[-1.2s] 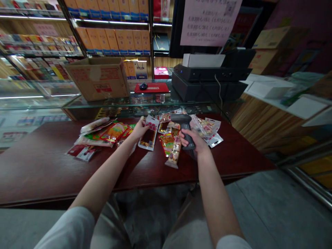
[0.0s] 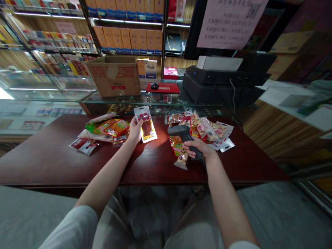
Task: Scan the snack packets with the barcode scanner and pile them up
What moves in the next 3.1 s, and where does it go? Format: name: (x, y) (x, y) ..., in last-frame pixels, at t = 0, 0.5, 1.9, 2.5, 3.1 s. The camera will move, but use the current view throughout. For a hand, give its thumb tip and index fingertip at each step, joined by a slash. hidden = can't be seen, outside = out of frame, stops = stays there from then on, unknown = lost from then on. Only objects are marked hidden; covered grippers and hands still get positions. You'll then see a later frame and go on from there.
black barcode scanner: (185, 136) (192, 129) (190, 130) (196, 129) (190, 131)
silver packet with dark snack: (146, 124) (133, 121) (126, 127) stops
red and clear snack packet: (176, 118) (176, 118) (153, 110) (163, 133) (159, 120)
left hand: (142, 120)/(141, 118) (132, 119)/(132, 114) (145, 120)/(148, 117) (156, 136)/(156, 130) (152, 131)/(149, 127)
right hand: (184, 143)/(188, 146) (191, 135)/(194, 138) (189, 137)/(190, 138) (195, 135)/(192, 134) (189, 138)/(190, 138)

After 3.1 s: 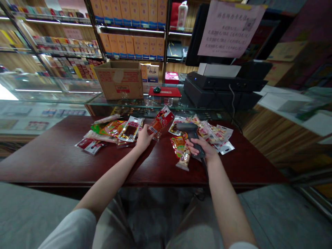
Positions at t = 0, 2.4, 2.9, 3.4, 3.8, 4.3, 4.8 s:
black barcode scanner: (191, 133) (199, 130) (198, 130) (186, 135) (188, 135) (198, 130) (217, 127)
red and clear snack packet: (161, 122) (132, 122) stops
silver packet with dark snack: (176, 126) (176, 127) (167, 122) (147, 122) (145, 121) (125, 122) (126, 121)
left hand: (155, 133)/(152, 129) (172, 133)/(166, 128) (164, 127)/(165, 126) (145, 123)/(147, 121) (145, 123)/(147, 122) (120, 123)/(118, 118) (179, 131)/(177, 127)
right hand: (190, 140)/(191, 140) (196, 134)/(197, 136) (196, 136)/(197, 137) (187, 143)/(189, 145) (189, 143)/(190, 146) (197, 136)/(196, 138) (212, 131)/(213, 133)

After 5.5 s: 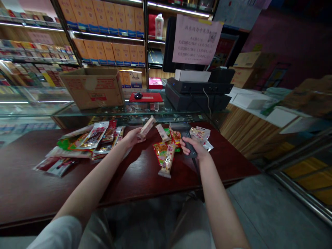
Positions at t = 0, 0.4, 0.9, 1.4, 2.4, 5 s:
black barcode scanner: (185, 132) (161, 132) (166, 133) (179, 129) (179, 135) hidden
pale wrapped snack bar: (147, 127) (135, 130) (134, 129) (94, 129) (88, 135) (88, 135)
pale wrapped snack bar: (162, 133) (162, 133) (162, 133) (162, 133) (142, 129) (93, 134)
pale wrapped nougat bar: (168, 160) (168, 160) (168, 160) (168, 160) (168, 160) (143, 132)
left hand: (144, 130)/(147, 129) (128, 133)/(133, 131) (124, 132)/(131, 129) (102, 131)/(99, 127) (142, 141)/(141, 126) (141, 136)/(146, 132)
right hand: (182, 139)/(184, 141) (159, 138)/(158, 137) (164, 137)/(166, 140) (176, 133)/(178, 135) (179, 140)/(180, 142) unknown

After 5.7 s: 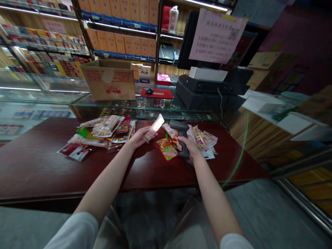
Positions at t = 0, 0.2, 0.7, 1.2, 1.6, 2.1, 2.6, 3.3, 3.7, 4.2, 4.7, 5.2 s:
black barcode scanner: (182, 131) (184, 132) (187, 134) (198, 130) (197, 130) (180, 136) (182, 137) (190, 133) (192, 132) (184, 136) (184, 135) (188, 134)
pale wrapped nougat bar: (154, 128) (153, 127) (110, 121) (108, 125) stops
pale wrapped snack bar: (170, 131) (170, 131) (170, 131) (170, 130) (165, 125) (151, 129) (151, 130) (121, 123) stops
small red-orange snack packet: (167, 148) (167, 148) (167, 148) (167, 148) (167, 148) (167, 148) (167, 148) (167, 148) (163, 147) (148, 131) (146, 129) (134, 131)
left hand: (151, 129)/(155, 128) (151, 129)/(155, 127) (116, 127)/(114, 121) (173, 132)/(165, 126) (168, 133)/(166, 122) (149, 138)/(148, 124) (147, 137)/(148, 126) (149, 135)/(146, 125) (159, 146)/(155, 140) (149, 133)/(145, 121) (144, 130)/(142, 117) (138, 133)/(138, 128)
right hand: (177, 138)/(177, 139) (180, 137)/(180, 138) (183, 137)/(183, 138) (195, 134)/(193, 135) (194, 134)/(191, 136) (180, 144)/(177, 142) (181, 144)/(178, 141) (188, 139)/(186, 137) (190, 137)/(190, 137) (183, 141)/(181, 141) (181, 140)/(181, 140) (185, 138)/(183, 136)

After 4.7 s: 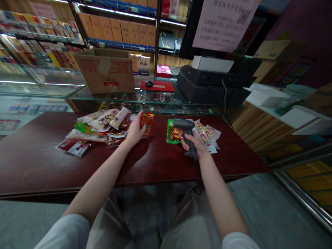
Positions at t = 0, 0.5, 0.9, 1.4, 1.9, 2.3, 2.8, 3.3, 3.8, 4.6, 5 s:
black barcode scanner: (187, 130) (190, 128) (204, 126) (201, 125) (198, 126) (186, 133) (181, 135) (188, 131) (214, 123) (217, 128) (211, 128)
small red-orange snack packet: (146, 124) (134, 125) (148, 126) stops
green snack packet: (173, 131) (173, 131) (173, 131) (175, 131) (168, 122) (149, 120) (146, 120) (135, 123) (139, 125) stops
small red-orange snack packet: hidden hidden (183, 127) (183, 127) (183, 127) (183, 127) (183, 127) (183, 127) (183, 127) (182, 127) (165, 119)
left hand: (145, 125)/(142, 111) (139, 127)/(139, 122) (165, 130)/(162, 125) (176, 131)/(167, 128) (169, 122)/(165, 121) (148, 120)/(145, 116) (144, 122)/(145, 117) (140, 124)/(140, 118) (158, 130)/(156, 124) (180, 129)/(176, 126) (165, 122)/(164, 119)
right hand: (184, 135)/(183, 135) (188, 133)/(186, 131) (201, 129)/(197, 129) (197, 128)/(194, 129) (194, 129)/(193, 130) (186, 139)/(181, 135) (182, 141)/(177, 138) (187, 136)/(184, 135) (212, 127)/(206, 127) (215, 131)/(209, 131) (206, 132)/(205, 132)

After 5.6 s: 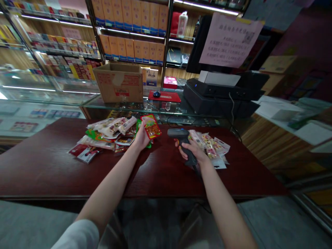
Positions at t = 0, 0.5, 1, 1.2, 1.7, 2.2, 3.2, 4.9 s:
black barcode scanner: (183, 138) (186, 138) (207, 134) (221, 132) (234, 137) (213, 138) (196, 133) (230, 137)
small red-orange snack packet: (151, 127) (145, 128) (142, 135) (144, 136) (147, 137) stops
pale wrapped snack bar: (196, 139) (196, 139) (196, 139) (196, 139) (196, 135) (166, 129) (141, 123) (141, 135)
small red-orange snack packet: hidden hidden (185, 143) (185, 143) (185, 143) (185, 143) (185, 143) (176, 137)
left hand: (144, 120)/(153, 120) (145, 126)/(143, 121) (150, 138)/(148, 133) (154, 138)/(152, 133) (200, 137)/(191, 134) (171, 131)/(168, 126) (147, 128)/(141, 125) (176, 136)/(171, 130)
right hand: (181, 145)/(177, 142) (184, 144)/(180, 141) (205, 136)/(201, 134) (219, 135)/(212, 132) (233, 138)/(225, 134) (212, 139)/(206, 139) (195, 137)/(189, 133) (229, 138)/(222, 135)

